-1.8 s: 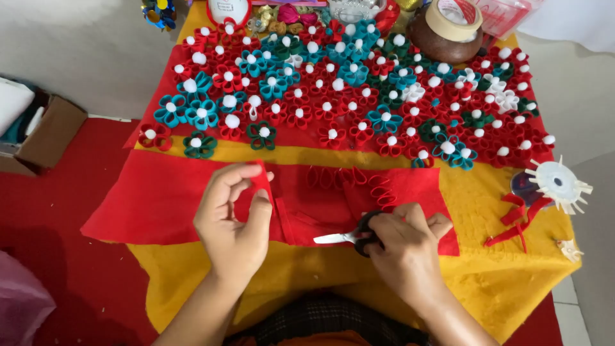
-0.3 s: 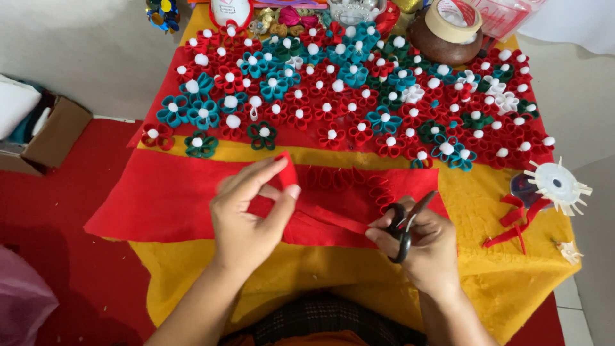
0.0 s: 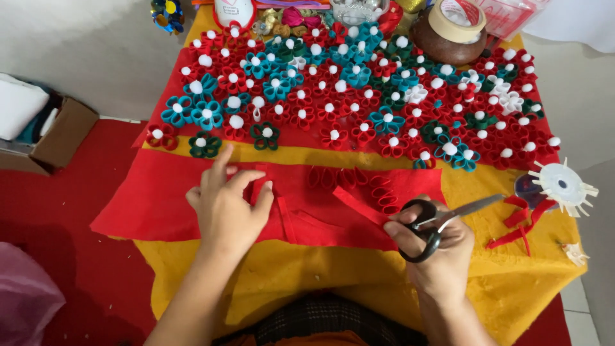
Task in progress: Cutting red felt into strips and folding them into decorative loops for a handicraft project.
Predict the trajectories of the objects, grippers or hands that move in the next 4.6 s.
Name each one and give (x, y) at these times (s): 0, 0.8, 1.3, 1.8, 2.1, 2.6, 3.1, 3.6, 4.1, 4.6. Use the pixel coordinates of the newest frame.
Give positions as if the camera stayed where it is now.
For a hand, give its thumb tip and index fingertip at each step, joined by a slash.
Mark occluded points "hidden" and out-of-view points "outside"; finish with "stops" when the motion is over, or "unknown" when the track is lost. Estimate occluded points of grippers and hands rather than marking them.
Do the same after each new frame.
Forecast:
black-handled scissors: (434, 224) (380, 264) (368, 272) (373, 267) stops
narrow red felt strip: (361, 207) (321, 204) (339, 206) (339, 200) (345, 201) (352, 204) (352, 202) (352, 202) (358, 204) (357, 207)
left hand: (267, 187)/(263, 180) (334, 227)/(328, 205) (351, 233)/(343, 199) (351, 229)/(341, 197) (354, 228)/(347, 195) (356, 230)/(354, 196) (360, 229)/(354, 194) (364, 231)/(355, 194) stops
right hand: (389, 226)/(406, 226) (353, 288)/(358, 268) (365, 302)/(352, 280) (374, 298)/(358, 285) (378, 296)/(360, 287) (380, 294)/(364, 287) (377, 292)/(368, 286) (374, 292)/(374, 290) (373, 292)/(375, 294) (381, 293)/(370, 296)

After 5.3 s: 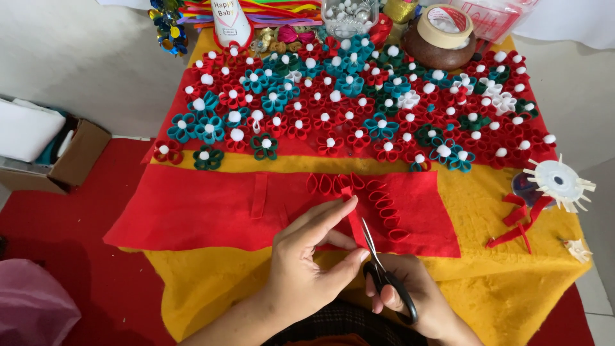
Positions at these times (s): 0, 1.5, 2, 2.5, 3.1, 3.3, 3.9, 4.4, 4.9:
black-handled scissors: (379, 269) (377, 260) (391, 298) (375, 302) (468, 221) (443, 219) stops
narrow red felt strip: (354, 218) (361, 217) (316, 200) (285, 201) (308, 209) (306, 209) (336, 228) (303, 202) (320, 211)
left hand: (365, 249)/(356, 202) (368, 246)/(360, 198) (327, 226)/(310, 180) (303, 226)/(307, 209) (323, 239)/(326, 220) (316, 229)/(321, 216) (335, 250)/(322, 200) (303, 215)/(283, 194) (320, 225)/(313, 201)
right hand: (387, 291)/(371, 296) (374, 282)/(378, 291) (371, 328)/(401, 321) (382, 322)/(390, 315) (462, 241)/(470, 231) (459, 230)/(477, 226) (346, 267)/(350, 268) (374, 304)/(374, 300) (551, 238)/(544, 228)

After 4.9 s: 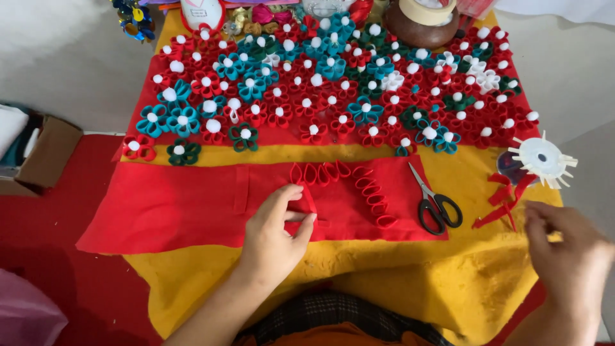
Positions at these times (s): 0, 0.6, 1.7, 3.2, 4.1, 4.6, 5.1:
narrow red felt strip: (308, 201) (301, 206) (302, 209) (285, 214) (306, 237) (329, 238) (326, 244)
narrow red felt strip: (275, 201) (275, 201) (275, 201) (277, 214) (301, 238) (325, 239) (320, 246)
left hand: (309, 216)/(300, 191) (236, 181)/(243, 171) (242, 178)/(249, 177) (267, 205)/(265, 204) (300, 241)/(309, 228) (320, 243)/(317, 232) (313, 245)/(315, 242)
right hand: (538, 214)/(531, 205) (551, 218)/(518, 220) (297, 207)/(304, 210) (310, 227)/(324, 187) (325, 245)/(331, 235) (341, 254)/(352, 232) (349, 267)/(358, 218)

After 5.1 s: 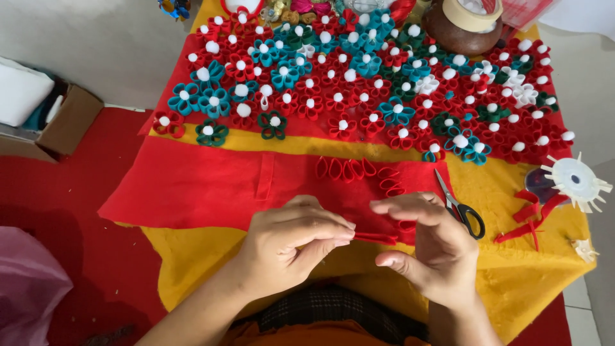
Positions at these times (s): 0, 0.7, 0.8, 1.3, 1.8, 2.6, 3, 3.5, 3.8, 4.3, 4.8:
narrow red felt strip: (370, 236) (323, 208) (320, 207) (318, 209) (326, 211) (331, 209) (331, 206) (333, 209) (340, 211) stops
narrow red felt strip: (370, 236) (323, 208) (319, 207) (316, 211) (326, 213) (331, 212) (331, 209) (333, 211) (340, 213) stops
left hand: (345, 237)/(349, 235) (311, 197)/(313, 183) (293, 189)/(295, 173) (302, 215)/(309, 192) (310, 213)/(308, 206) (313, 212)/(315, 207) (314, 207)/(314, 207) (324, 211)/(324, 211) (325, 211)/(321, 213) (330, 218)/(331, 208) (333, 219)/(329, 212)
right hand: (377, 263)/(391, 215) (348, 218)/(339, 221) (346, 217)/(336, 220) (336, 223)/(331, 222) (339, 231)/(341, 209) (346, 218)/(348, 210) (351, 219)/(350, 204) (339, 217)/(342, 207) (354, 224)/(357, 206) (350, 219)/(356, 210) (355, 205)/(357, 205)

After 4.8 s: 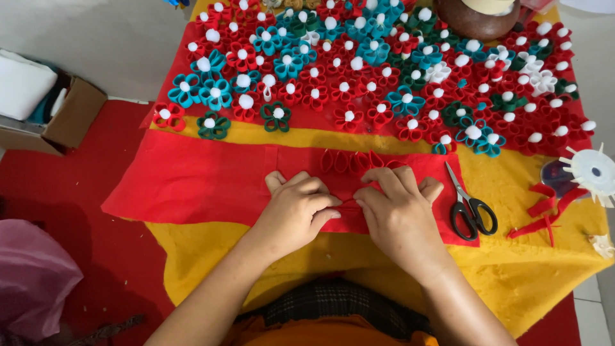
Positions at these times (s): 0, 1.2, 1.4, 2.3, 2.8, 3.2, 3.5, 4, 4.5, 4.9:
black-handled scissors: (466, 203) (466, 203) (466, 203) (466, 203) (466, 203) (466, 203) (470, 214) (522, 212) (391, 290) (391, 288)
wide red felt strip: (271, 158) (271, 158) (271, 158) (271, 158) (271, 158) (271, 158) (279, 173) (300, 179) (405, 227) (394, 227)
narrow red felt strip: (348, 204) (345, 204) (338, 201) (332, 198) (339, 200) (342, 205) stops
narrow red felt strip: (348, 207) (347, 203) (341, 201) (333, 197) (334, 198) (335, 202) (335, 202) (335, 202) hidden hidden
left hand: (337, 215)/(334, 208) (326, 201)/(328, 202) (320, 205)/(320, 199) (301, 193)/(306, 198) (258, 187)/(279, 180) (274, 185)/(260, 162) (269, 186)/(277, 162) (279, 191)/(284, 171) (358, 234)/(358, 196) (364, 242)/(368, 203)
right hand: (360, 201)/(362, 200) (363, 205)/(366, 198) (376, 201)/(379, 190) (356, 194)/(360, 197) (364, 203)/(361, 187) (518, 203)/(524, 217) (472, 235)/(485, 223) (517, 231)/(531, 217) (407, 335)/(365, 296) (406, 328)/(368, 299)

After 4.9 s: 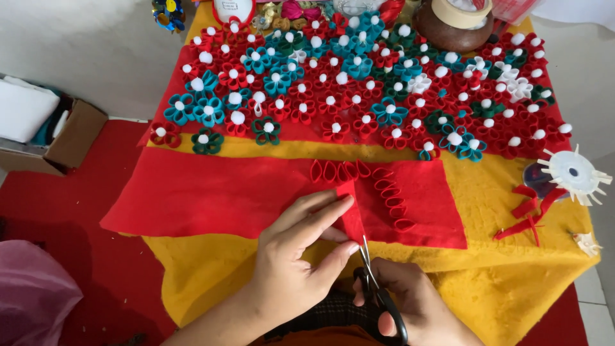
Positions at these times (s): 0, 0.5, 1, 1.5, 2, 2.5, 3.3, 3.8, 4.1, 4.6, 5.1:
wide red felt strip: (351, 211) (350, 213) (358, 213) (358, 210) (362, 209) (372, 215) (370, 214) (374, 218) (382, 227) (377, 222) (376, 230)
left hand: (349, 241)/(350, 203) (353, 245)/(353, 205) (357, 249)/(357, 207) (357, 246)/(355, 205) (359, 245)/(356, 203) (366, 252)/(361, 207) (367, 254)/(363, 207) (363, 244)/(365, 210) (367, 251)/(368, 213) (366, 247)/(366, 209) (366, 252)/(370, 213)
right hand: (389, 320)/(359, 299) (388, 318)/(363, 301) (384, 317)/(365, 299) (382, 317)/(364, 303) (381, 318)/(368, 304) (388, 325)/(369, 308) (387, 321)/(372, 305) stops

